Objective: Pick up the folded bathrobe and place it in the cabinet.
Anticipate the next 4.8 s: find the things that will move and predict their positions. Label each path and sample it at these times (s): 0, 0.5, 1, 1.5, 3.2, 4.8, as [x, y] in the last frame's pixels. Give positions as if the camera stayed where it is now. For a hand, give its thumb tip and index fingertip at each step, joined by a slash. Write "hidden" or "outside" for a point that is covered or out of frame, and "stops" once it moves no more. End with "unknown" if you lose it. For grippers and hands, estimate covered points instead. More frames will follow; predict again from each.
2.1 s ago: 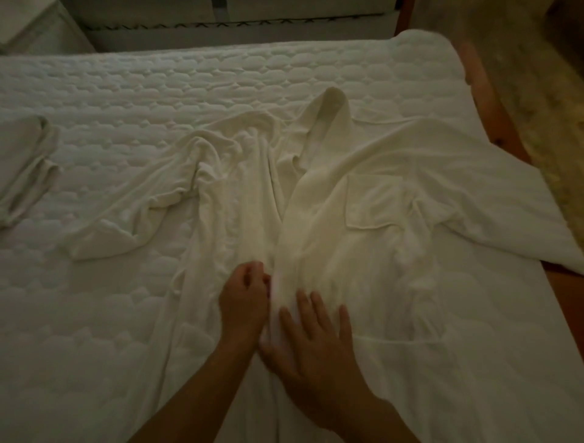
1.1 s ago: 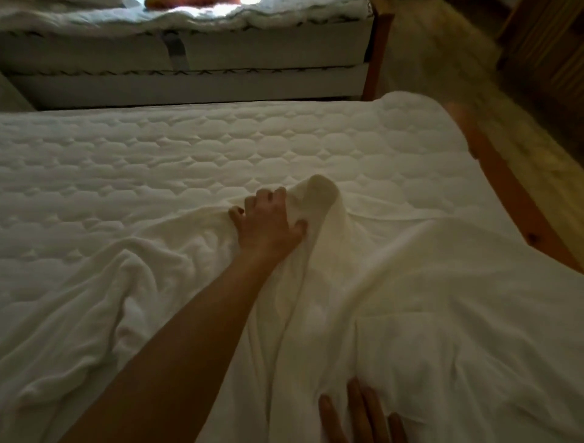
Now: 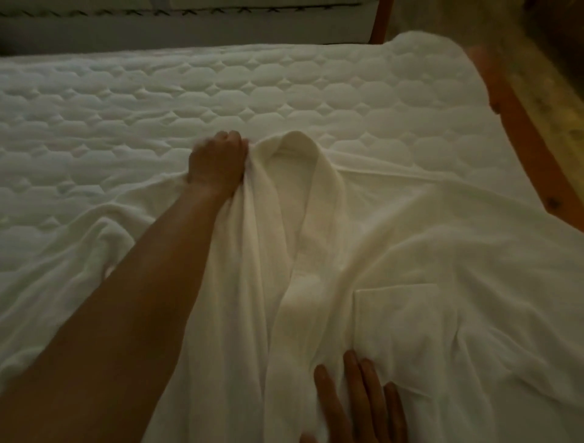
white bathrobe: [297, 356] [280, 376] [221, 397] [98, 289] [106, 301] [361, 296]
left hand: [243, 140]/[231, 149] [4, 327]/outside outside outside outside [516, 312]/[487, 253]
right hand: [307, 409]/[322, 363] [290, 440]/[317, 379] [173, 338]/[208, 302] [70, 224]/[97, 188] [86, 219]/[102, 183] outside

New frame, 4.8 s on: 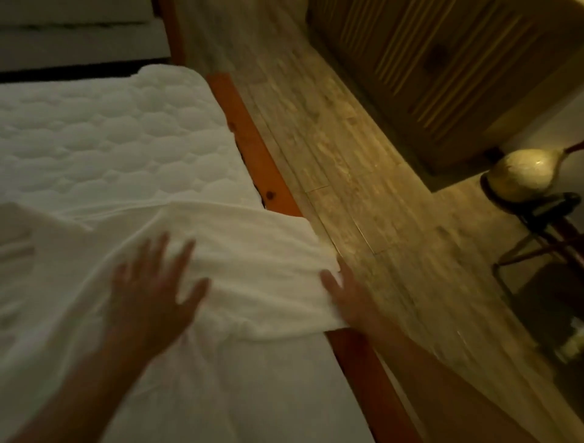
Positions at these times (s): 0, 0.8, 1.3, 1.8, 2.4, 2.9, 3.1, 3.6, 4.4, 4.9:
white bathrobe: [64, 333] [102, 332] [157, 357] [61, 407] [59, 439] outside outside outside outside outside
left hand: [212, 293]/[197, 254] [262, 285]/[240, 249] [233, 187]/[225, 184] [248, 273]/[232, 242] [245, 275]/[232, 247] [207, 255]/[194, 243] outside outside outside outside
right hand: [320, 265]/[324, 259] [368, 238]/[383, 237] [304, 223]/[306, 211] [349, 271]/[331, 299] [357, 248]/[347, 246] [297, 167]/[289, 149] outside outside outside outside

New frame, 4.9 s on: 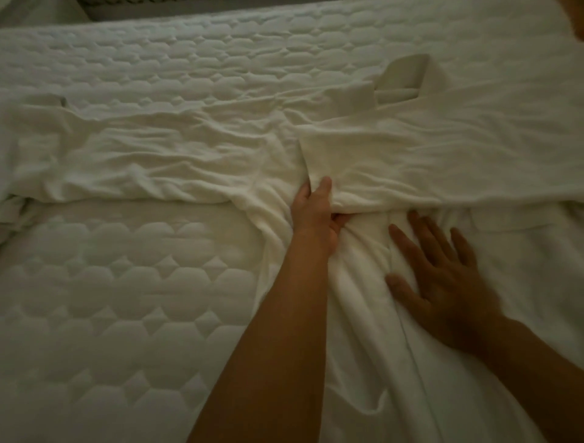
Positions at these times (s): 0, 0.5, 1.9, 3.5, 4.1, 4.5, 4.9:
white bathrobe: [379, 311] [367, 317] [347, 186] [291, 200] [297, 168] [279, 150] [316, 159]
left hand: [332, 181]/[327, 172] [334, 179]/[332, 170] [293, 90]/[300, 87] unknown
right hand: [391, 275]/[395, 227] [390, 274]/[396, 227] [291, 156]/[309, 113] [346, 91]/[331, 102] [353, 27]/[355, 25] [401, 56]/[390, 28] [335, 57]/[347, 72]

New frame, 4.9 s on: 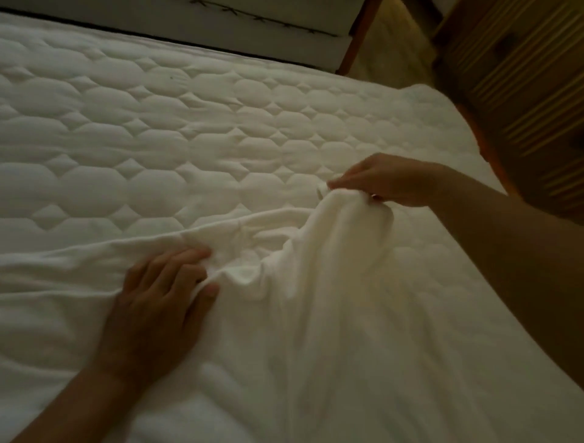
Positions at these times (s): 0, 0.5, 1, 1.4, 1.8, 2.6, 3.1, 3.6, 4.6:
white bathrobe: [347, 375] [332, 371] [306, 392] [306, 406] [256, 417] outside outside outside outside
left hand: [213, 280]/[205, 279] [199, 271]/[190, 274] [142, 245]/[92, 255] [83, 267]/[50, 283] outside outside [184, 438]/[190, 360] outside outside
right hand: [325, 179]/[330, 188] [363, 185]/[338, 171] [346, 176]/[359, 177] [317, 185]/[317, 178] [192, 205]/[221, 221] [199, 203]/[234, 217] outside outside outside

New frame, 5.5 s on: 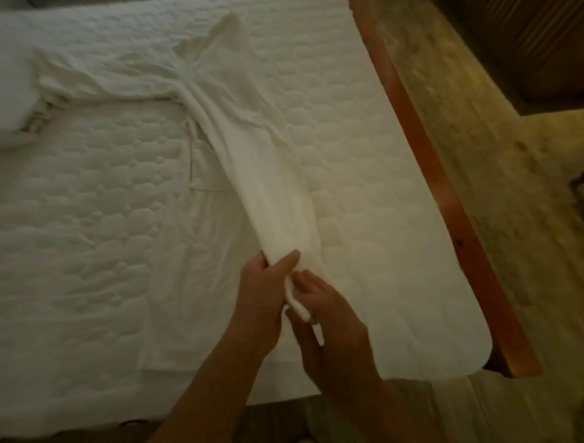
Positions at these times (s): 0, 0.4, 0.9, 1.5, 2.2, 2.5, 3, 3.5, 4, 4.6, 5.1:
white bathrobe: [260, 183] [216, 197] [212, 189] [199, 188] [189, 191] [189, 191] [194, 190] [194, 193] [190, 192] [197, 173] [207, 146]
left hand: [295, 252]/[294, 249] [167, 324]/[173, 330] [175, 192]/[181, 204] [181, 304]/[173, 301] [189, 310]/[170, 319] [169, 316]/[170, 317] [176, 324]/[173, 320] [140, 340]/[140, 336] [150, 338]/[139, 335] [163, 285]/[147, 273] [166, 163]/[169, 170]
right hand: [291, 310]/[293, 287] [172, 439]/[178, 378] [231, 333]/[239, 308] [273, 340]/[258, 313] [253, 321]/[261, 310] [271, 328]/[271, 314] [285, 343]/[282, 317] [289, 366]/[270, 339] [281, 373]/[274, 350] [300, 279]/[313, 284] [250, 143]/[263, 150]

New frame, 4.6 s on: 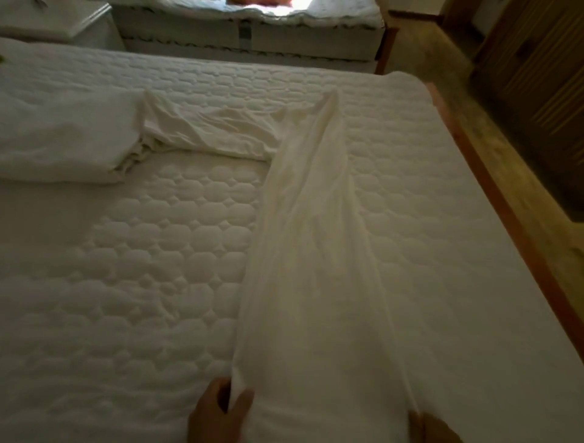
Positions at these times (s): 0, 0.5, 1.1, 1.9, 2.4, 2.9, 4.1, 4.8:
white bathrobe: [306, 256] [312, 223] [323, 211] [321, 216] [317, 216] [317, 235] [329, 288] hidden
left hand: [261, 401]/[248, 384] [268, 236]/[268, 242] [288, 212]/[285, 213] [280, 175]/[282, 188] [294, 188]/[291, 199] [278, 236]/[269, 247] outside unknown
right hand: [427, 418]/[440, 426] [362, 229]/[368, 236] [373, 201]/[376, 216] [365, 190]/[364, 195] [352, 220]/[361, 206] [342, 303]/[350, 275] outside unknown

